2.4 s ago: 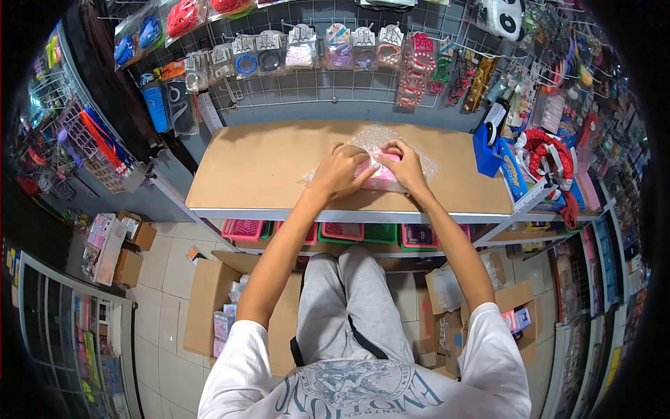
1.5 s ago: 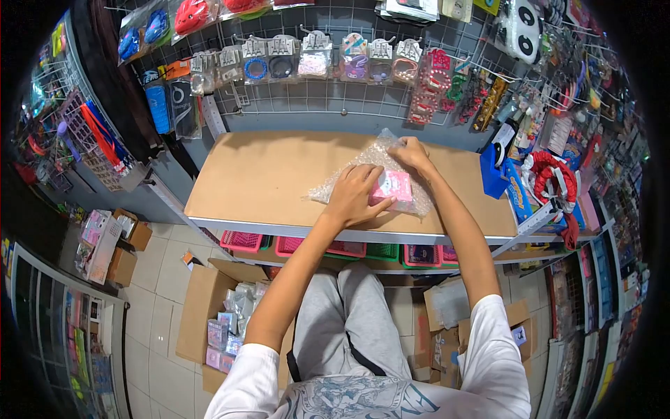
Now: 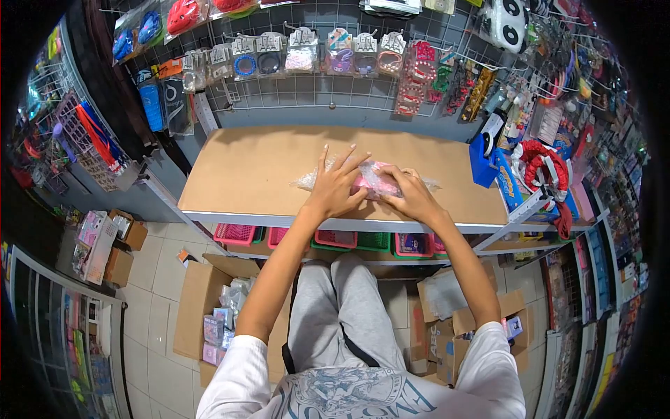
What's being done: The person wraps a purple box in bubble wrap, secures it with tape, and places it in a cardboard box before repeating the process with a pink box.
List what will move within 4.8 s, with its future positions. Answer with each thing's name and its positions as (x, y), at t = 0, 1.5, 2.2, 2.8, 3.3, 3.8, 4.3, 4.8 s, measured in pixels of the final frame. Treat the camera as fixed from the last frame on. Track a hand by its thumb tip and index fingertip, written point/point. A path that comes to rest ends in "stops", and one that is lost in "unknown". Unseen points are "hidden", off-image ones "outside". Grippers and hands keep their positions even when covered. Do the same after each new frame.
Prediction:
left hand: (366, 191)/(358, 176) (357, 198)/(369, 185) (367, 197)/(369, 188) (368, 196)/(377, 178) stops
right hand: (381, 197)/(380, 173) (377, 200)/(377, 189) (449, 173)/(451, 167) (494, 155)/(496, 164) (493, 158)/(493, 162) (494, 160)/(499, 156) (493, 168)/(499, 168) (493, 169)/(494, 168)

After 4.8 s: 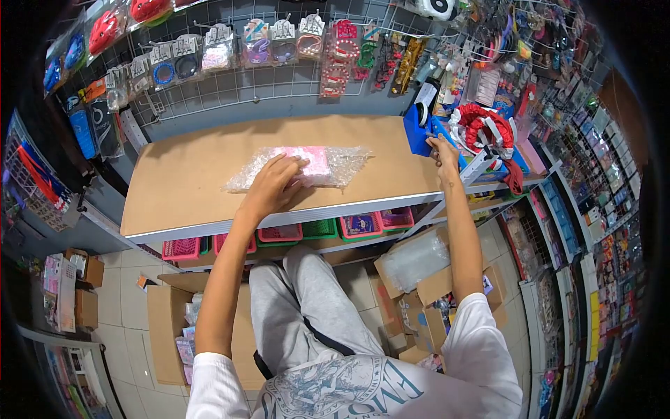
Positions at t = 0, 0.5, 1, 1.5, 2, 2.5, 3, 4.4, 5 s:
pink box: (305, 166) (300, 156) (302, 155) (300, 156) (301, 148) (304, 145) (305, 145) (295, 159) (293, 163)
clear bubble wrap sheet: (303, 168) (298, 158) (299, 157) (297, 158) (301, 149) (305, 145) (306, 145) (293, 161) (297, 174)
strip of clear tape: (430, 140) (420, 147) (363, 158) (328, 165) (322, 165) (314, 158) (312, 158) hidden hidden
left hand: (301, 183)/(306, 164) (298, 173)/(303, 156) (300, 173)/(305, 154) (298, 175)/(302, 158) (302, 163)/(308, 152) (302, 161)/(306, 155) (303, 162)/(305, 157) (284, 179)/(298, 166) (275, 183)/(286, 174)
right hand: (431, 137)/(431, 136) (422, 145)/(422, 145) (367, 157)/(364, 153) (331, 168)/(328, 164) (327, 166)/(337, 161) (319, 157)/(330, 154) (313, 158)/(327, 155) (332, 149)/(336, 140) (320, 173)/(308, 163)

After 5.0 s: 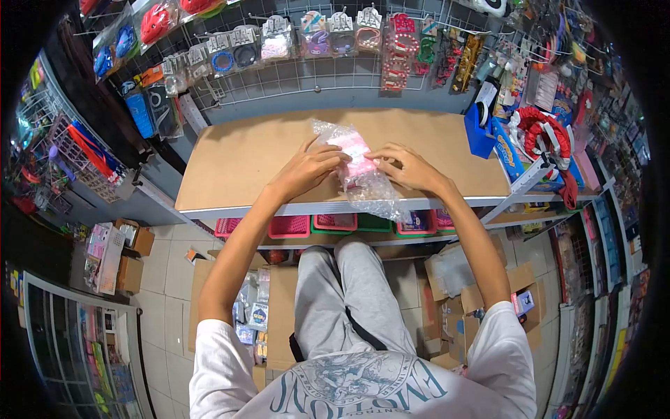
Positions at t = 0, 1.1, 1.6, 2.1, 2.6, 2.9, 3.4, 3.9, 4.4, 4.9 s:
clear bubble wrap sheet: (356, 164) (356, 164) (355, 162) (350, 157) (348, 153) (349, 153) (350, 153) (352, 154) (346, 150) (342, 147)
left hand: (334, 171)/(345, 164) (349, 191)/(364, 174) (355, 188)/(364, 174) (351, 193)/(354, 174) (353, 183)/(349, 176) (356, 175)/(350, 168) (356, 172)/(347, 165) (354, 170)/(350, 162) (320, 174)/(340, 162) (353, 177)/(349, 156)
right hand: (378, 166)/(367, 155) (393, 203)/(370, 182) (393, 194)/(376, 188) (384, 179)/(371, 173) (373, 171)/(376, 159) (375, 162)/(375, 155) (367, 153)/(368, 152) (359, 147)/(368, 132) (353, 155)/(338, 128) (352, 153)/(347, 131)

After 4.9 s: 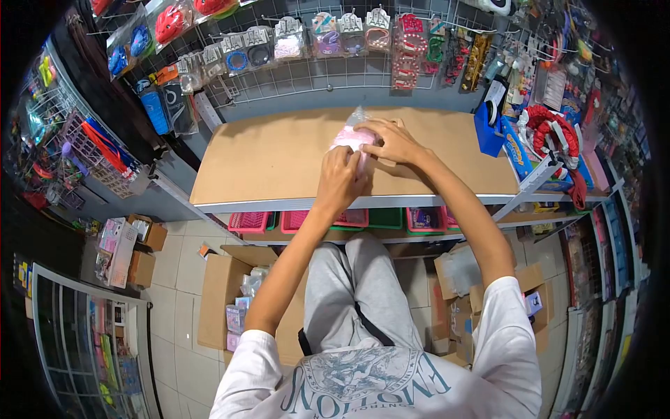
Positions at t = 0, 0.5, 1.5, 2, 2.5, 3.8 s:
pink box: (353, 148) (349, 161) stops
clear bubble wrap sheet: (354, 144) (353, 169) (359, 172) (358, 173) (353, 167) (351, 160)
left hand: (365, 173)/(360, 152) (324, 170)/(334, 156) (349, 189)/(340, 159) (352, 191)/(346, 161) (354, 192)/(352, 169) (362, 178)/(348, 160)
right hand: (363, 149)/(359, 129) (357, 171)/(370, 164) (393, 190)/(377, 178) (403, 215)/(376, 181) (387, 180)/(376, 176) (360, 166)/(361, 155)

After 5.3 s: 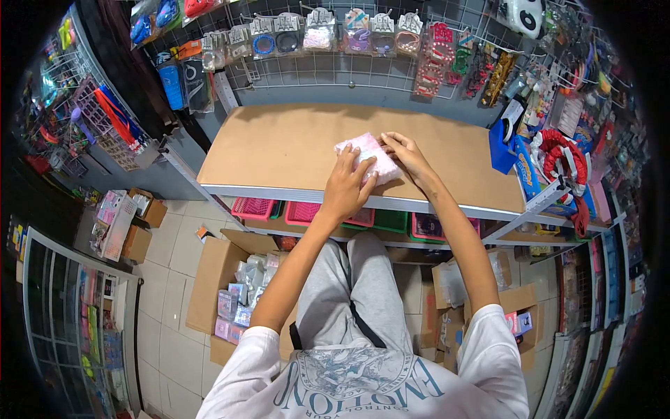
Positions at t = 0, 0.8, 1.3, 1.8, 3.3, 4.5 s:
pink box: (367, 159) (367, 159) (369, 163) (376, 168) (397, 157) (398, 157)
clear bubble wrap sheet: (367, 159) (367, 159) (369, 163) (376, 168) (397, 157) (398, 157)
left hand: (374, 176)/(373, 158) (374, 177)/(363, 151) (365, 184)/(359, 156) (365, 189)/(375, 175) (383, 183)/(396, 168) (383, 182)/(398, 167)
right hand: (381, 137)/(378, 139) (402, 133)/(395, 140) (396, 173)/(391, 157) (405, 168)/(391, 157) (513, 145)/(514, 148) (509, 162)/(506, 161)

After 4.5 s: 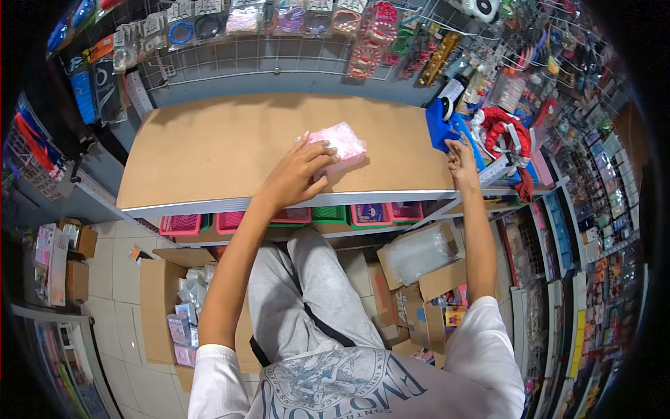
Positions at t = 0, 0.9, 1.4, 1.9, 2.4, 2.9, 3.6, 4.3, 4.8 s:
pink box: (336, 148) (337, 148) (337, 147) (335, 148) (332, 147) (332, 147) (337, 147) (329, 156) (303, 188)
clear bubble wrap sheet: (336, 148) (337, 148) (337, 147) (335, 148) (332, 147) (332, 147) (337, 147) (329, 156) (303, 188)
strip of clear tape: (448, 141) (397, 140) (380, 144) (362, 142) (349, 148) (347, 151) (352, 152) hidden hidden
left hand: (321, 178)/(337, 160) (320, 181)/(336, 160) (321, 180)/(338, 161) (322, 181)/(341, 158) (321, 181)/(340, 158) (322, 181)/(339, 157) (321, 180)/(340, 159) (326, 203)/(341, 164) (293, 207)/(283, 176)
right hand: (450, 140)/(447, 139) (405, 139)/(399, 137) (383, 146)/(380, 140) (366, 144)/(361, 141) (350, 151)/(357, 140) (349, 152)/(358, 146) (350, 149)/(373, 144) (357, 172)/(358, 158) (360, 204)/(370, 158)

